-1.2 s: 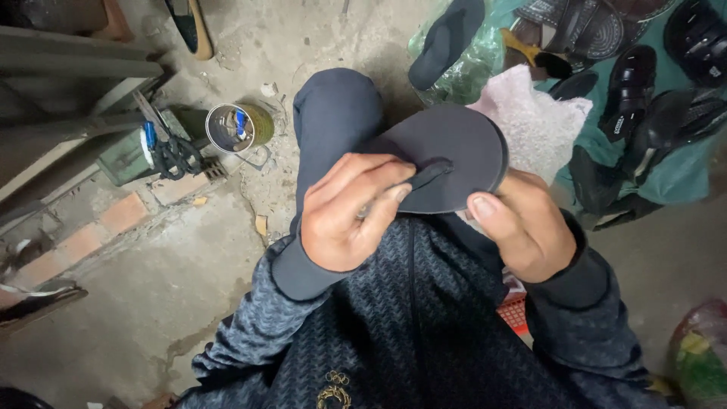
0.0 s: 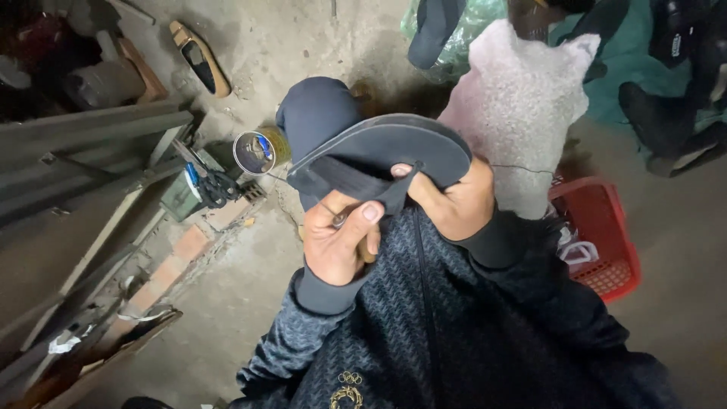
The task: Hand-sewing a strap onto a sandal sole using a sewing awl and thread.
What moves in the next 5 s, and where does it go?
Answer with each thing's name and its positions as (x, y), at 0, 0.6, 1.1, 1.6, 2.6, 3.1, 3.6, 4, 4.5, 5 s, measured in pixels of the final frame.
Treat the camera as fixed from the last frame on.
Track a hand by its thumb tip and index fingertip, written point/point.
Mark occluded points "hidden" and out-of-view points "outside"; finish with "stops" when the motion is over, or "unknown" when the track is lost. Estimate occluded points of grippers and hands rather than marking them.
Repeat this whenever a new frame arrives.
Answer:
dark gray flip-flop sandal: (381, 157) (371, 156) (484, 120) (489, 119) (508, 119) (470, 139) (447, 140) (442, 138) (419, 144) (423, 143)
sewing awl: (340, 219) (335, 213) (374, 144) (487, 175) (474, 172) hidden hidden hidden (391, 167) (399, 163)
black sewing thread: (525, 169) (520, 171) (492, 188) (491, 191) (508, 193) hidden hidden hidden (451, 160) (469, 158)
left hand: (373, 208)/(376, 191) (369, 199)/(372, 198) (392, 152)/(390, 121) (463, 198)/(487, 168) (476, 192)/(510, 158) (425, 203)/(457, 168) (409, 196)/(437, 169) (408, 174)/(432, 158) (370, 174)/(382, 176) (406, 173)/(388, 177)
right hand: (400, 165)/(404, 149) (408, 168)/(411, 164) (540, 160)/(529, 179) (531, 168)/(514, 181) (540, 167)/(517, 197) (473, 185)/(493, 188) (448, 187)/(479, 197) (436, 191)/(463, 186) (471, 153)/(481, 145) (456, 168)/(451, 162)

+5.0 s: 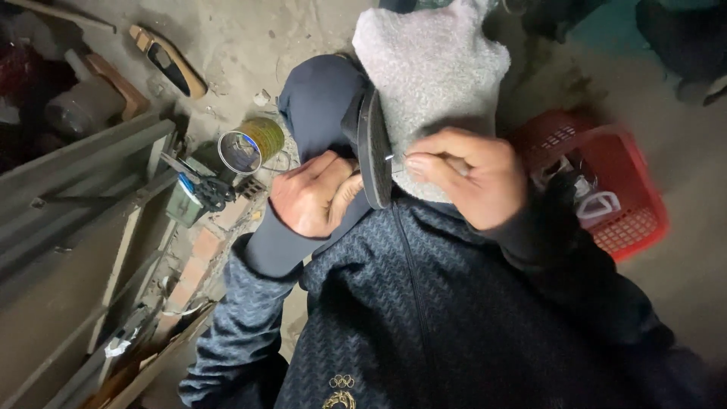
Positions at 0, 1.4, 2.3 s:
dark gray flip-flop sandal: (371, 145) (372, 155) (409, 129)
sewing awl: (354, 167) (324, 204) (346, 186)
black sewing thread: (426, 155) (415, 199) (492, 93)
left hand: (361, 179)/(347, 181) (338, 201)/(319, 223) (370, 180)/(366, 159)
right hand: (413, 168)/(407, 161) (445, 219)/(433, 225) (436, 179)/(479, 91)

